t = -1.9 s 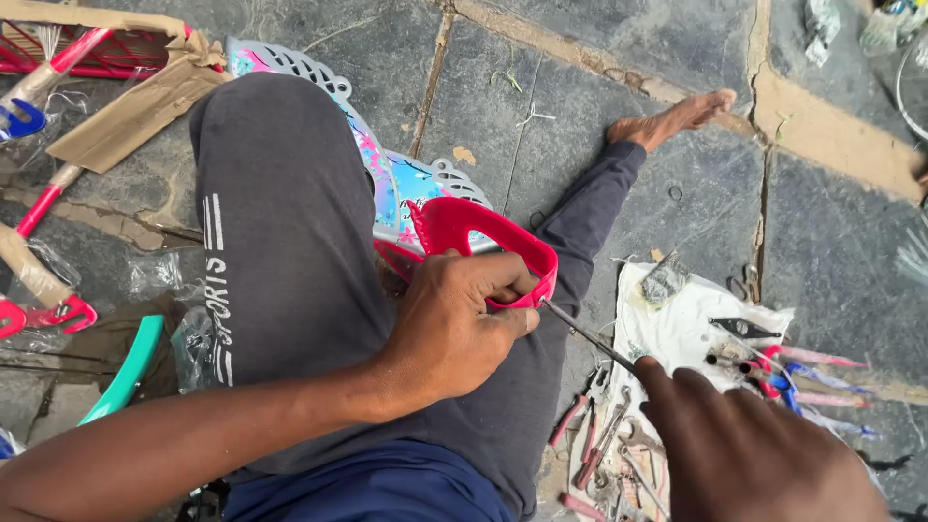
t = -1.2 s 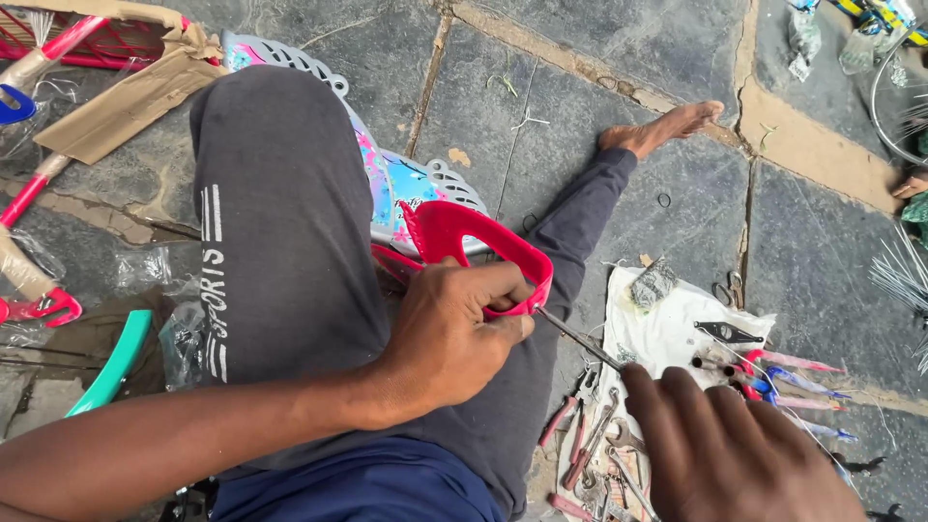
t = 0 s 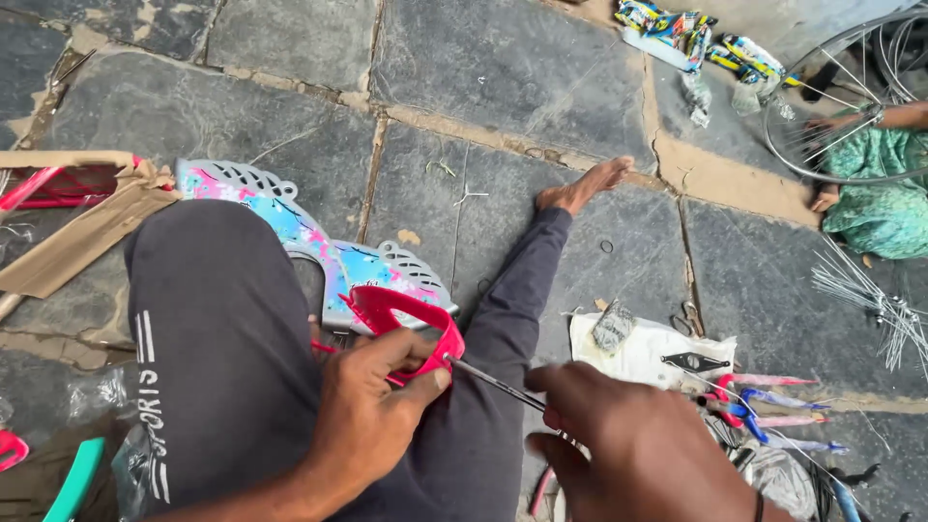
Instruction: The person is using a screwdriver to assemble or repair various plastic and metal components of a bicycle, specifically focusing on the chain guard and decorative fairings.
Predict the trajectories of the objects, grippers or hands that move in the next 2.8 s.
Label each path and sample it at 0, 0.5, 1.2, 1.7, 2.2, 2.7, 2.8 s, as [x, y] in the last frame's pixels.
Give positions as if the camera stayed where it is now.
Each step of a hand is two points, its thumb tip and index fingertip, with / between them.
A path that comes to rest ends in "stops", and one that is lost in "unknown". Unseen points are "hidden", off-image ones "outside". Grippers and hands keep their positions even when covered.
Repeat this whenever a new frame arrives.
pink floral plastic chain guard: [399, 312] [399, 319] [462, 259] [383, 361] [396, 358] [408, 355] [406, 354]
red-handled screwdriver: [539, 406] [457, 413] [519, 327] [416, 442] [464, 282] [474, 297] [473, 297]
left hand: [445, 371]/[445, 355] [430, 312]/[412, 310] [297, 343]/[286, 297] [414, 309]/[385, 284] [438, 357]/[428, 308] [408, 315]/[410, 309] [408, 311]/[415, 308]
right hand: [552, 439]/[543, 383] [469, 367]/[440, 393] [487, 313]/[495, 302] [384, 432]/[423, 384] [434, 295]/[422, 281] [444, 308]/[433, 302] [440, 309]/[430, 302]

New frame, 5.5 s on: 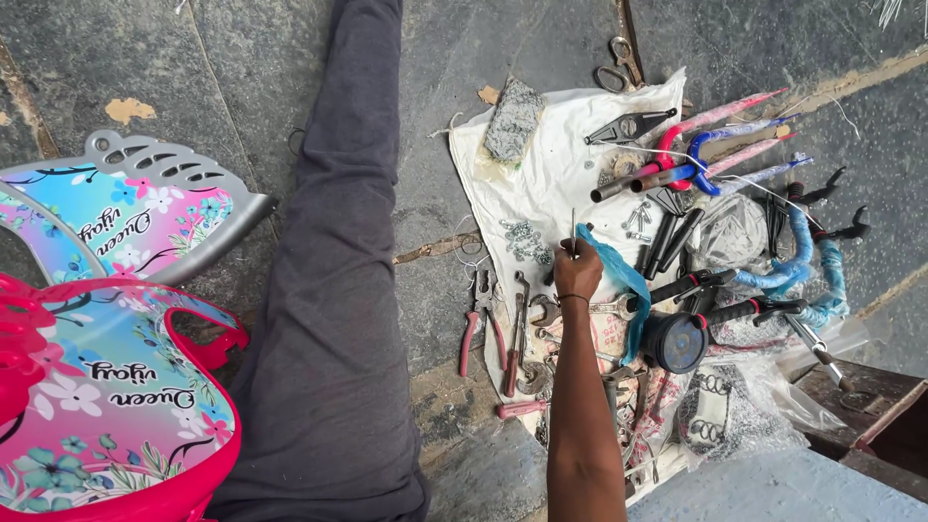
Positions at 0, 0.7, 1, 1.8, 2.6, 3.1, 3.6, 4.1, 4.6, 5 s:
red-handled screwdriver: [573, 246] [550, 229] [540, 245] [219, 416] [176, 392] [247, 368] [317, 396] [210, 352] [122, 458] [152, 382]
small silver screw: hidden hidden hidden [150, 440] [126, 419] [186, 389] [171, 394] [156, 400] outside [103, 428]
right hand: [565, 249]/[567, 242] [545, 236]/[549, 235] [539, 219]/[526, 219] [156, 463]/[168, 428] [123, 438]/[148, 405] [198, 406]/[212, 386] [307, 448]/[320, 351] [170, 408]/[184, 382] [96, 455]/[84, 423] [108, 442]/[129, 409]

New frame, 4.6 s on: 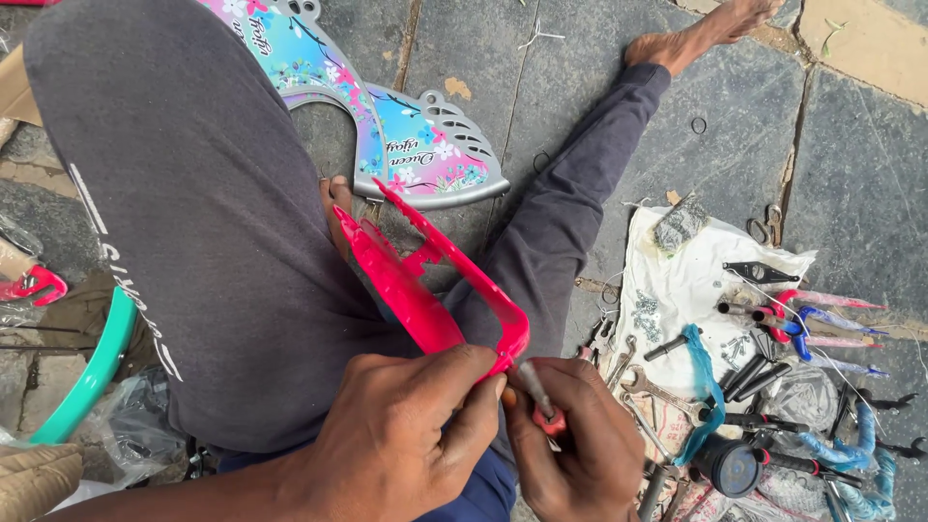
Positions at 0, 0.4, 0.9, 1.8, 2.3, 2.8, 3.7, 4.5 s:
pink floral plastic chain guard: [432, 278] [431, 277] [428, 279] [422, 277] [418, 280] [437, 281] [445, 283] [465, 298]
red-handled screwdriver: [542, 406] [570, 367] [573, 355] [573, 339] [625, 460] [611, 458] [619, 460] [552, 352]
small silver screw: [512, 368] [509, 377] [510, 375] [510, 371] [495, 372] [509, 370] [506, 365] [522, 401]
left hand: [495, 386]/[490, 376] [495, 392]/[481, 391] [496, 392]/[482, 391] [496, 388]/[475, 396] [488, 383]/[487, 371] [503, 390]/[501, 380] [511, 388]/[490, 394] [507, 422]/[505, 401]
right hand: [512, 393]/[528, 370] [522, 389]/[524, 373] [522, 384]/[521, 377] [525, 386]/[536, 362] [669, 514]/[654, 475] [658, 471]/[646, 465] [658, 473]/[656, 448] [551, 391]/[541, 355]

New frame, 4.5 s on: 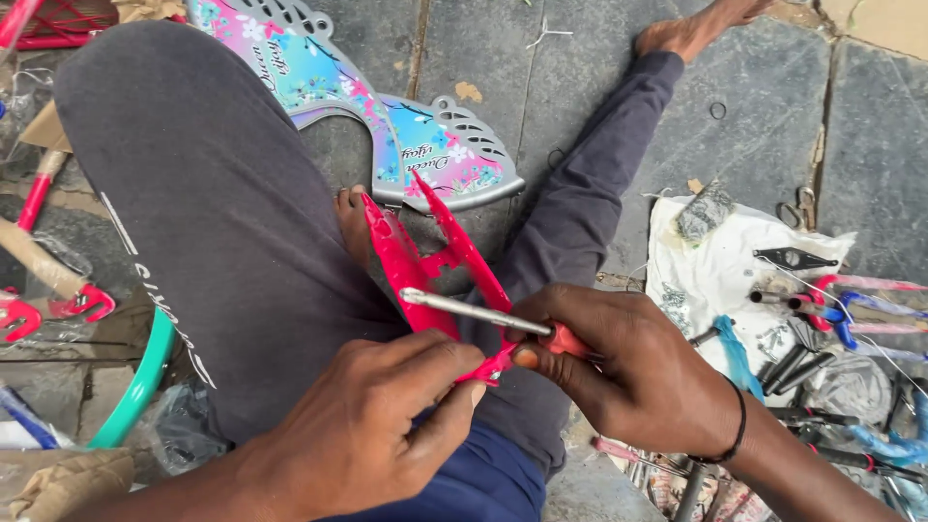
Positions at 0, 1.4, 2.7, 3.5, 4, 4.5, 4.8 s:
pink floral plastic chain guard: [432, 278] [437, 288] [442, 270] [440, 276] [444, 276] [445, 279] [416, 252]
red-handled screwdriver: [529, 326] [599, 460] [611, 452] [630, 445] [614, 429] [601, 440] [574, 348]
small silver screw: [494, 374] [500, 374] [510, 355] [512, 349] [505, 345] [493, 345] [361, 221]
left hand: [481, 395]/[477, 375] [500, 386]/[489, 383] [499, 367]/[485, 367] [510, 371]/[484, 380] [503, 367]/[487, 372] [499, 362]/[489, 363] [353, 228]/[365, 241]
right hand: [530, 366]/[518, 331] [629, 501]/[632, 462] [646, 473]/[660, 429] [647, 471]/[649, 448] [635, 489]/[644, 447] [630, 469]/[621, 436] [553, 379]/[572, 332]

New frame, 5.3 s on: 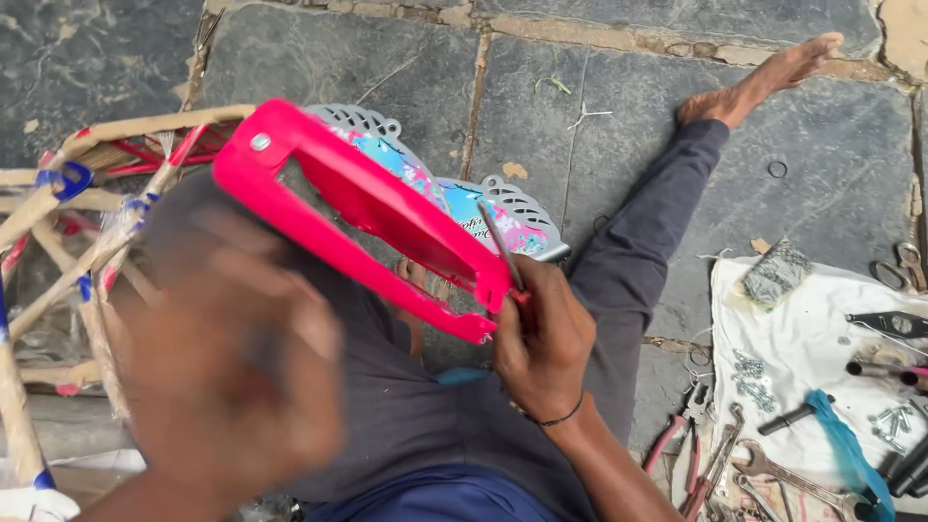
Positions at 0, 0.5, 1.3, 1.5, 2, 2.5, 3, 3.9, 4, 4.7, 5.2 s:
pink floral plastic chain guard: [370, 218] [362, 203] [375, 170] [485, 226] [524, 319] [514, 338] [510, 366] [525, 358] [537, 349] [558, 306] [551, 321]
red-handled screwdriver: [513, 276] [493, 266] [611, 281] [856, 295] [640, 342] [626, 364] [586, 326] [675, 411] [671, 457] [645, 440] [594, 449]
small silver screw: [261, 142] [255, 129] [196, 59] [334, 55] [441, 190] [433, 196] [447, 212] hidden hidden [424, 237] [421, 251]
left hand: [386, 327]/[373, 282] [436, 302]/[421, 297] [418, 236]/[409, 249] [508, 299]/[487, 309] [557, 342]/[565, 339] [535, 333]/[533, 296] [521, 334]/[528, 323] [533, 297]/[522, 283] [556, 319]/[539, 307] [597, 419]/[588, 407] [587, 373]/[585, 402]
right hand: [507, 290]/[513, 261] [482, 280]/[492, 253] [573, 275]/[567, 295] [771, 289]/[726, 270] [603, 358]/[615, 313] [581, 361]/[587, 325] [549, 348]/[551, 291] [645, 403]/[636, 394] [645, 414]/[638, 407] [588, 432]/[587, 413] [547, 442]/[544, 425]

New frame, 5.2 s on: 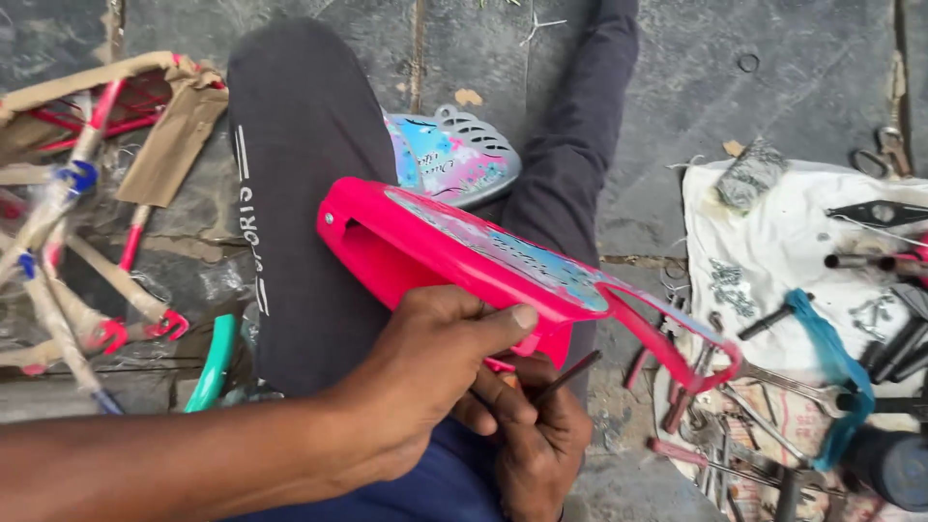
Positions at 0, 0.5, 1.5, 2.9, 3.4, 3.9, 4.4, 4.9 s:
pink floral plastic chain guard: [486, 268] [488, 281] [510, 264] hidden hidden hidden [530, 241] [527, 239]
red-handled screwdriver: [548, 389] [561, 383] [564, 382] [811, 296] [793, 283] [794, 347] [612, 387] [595, 385]
small silver screw: [329, 219] [317, 252] [350, 233] hidden hidden hidden [393, 245] [399, 239]
left hand: [524, 315]/[530, 344] [497, 350]/[505, 351] [494, 348]/[494, 341] unknown
right hand: [501, 391]/[498, 375] [511, 377]/[512, 371] [526, 358]/[518, 367] [797, 296]/[803, 294] [777, 285]/[784, 288] [818, 312]/[814, 314] [564, 364]/[574, 355] [552, 359]/[563, 351]

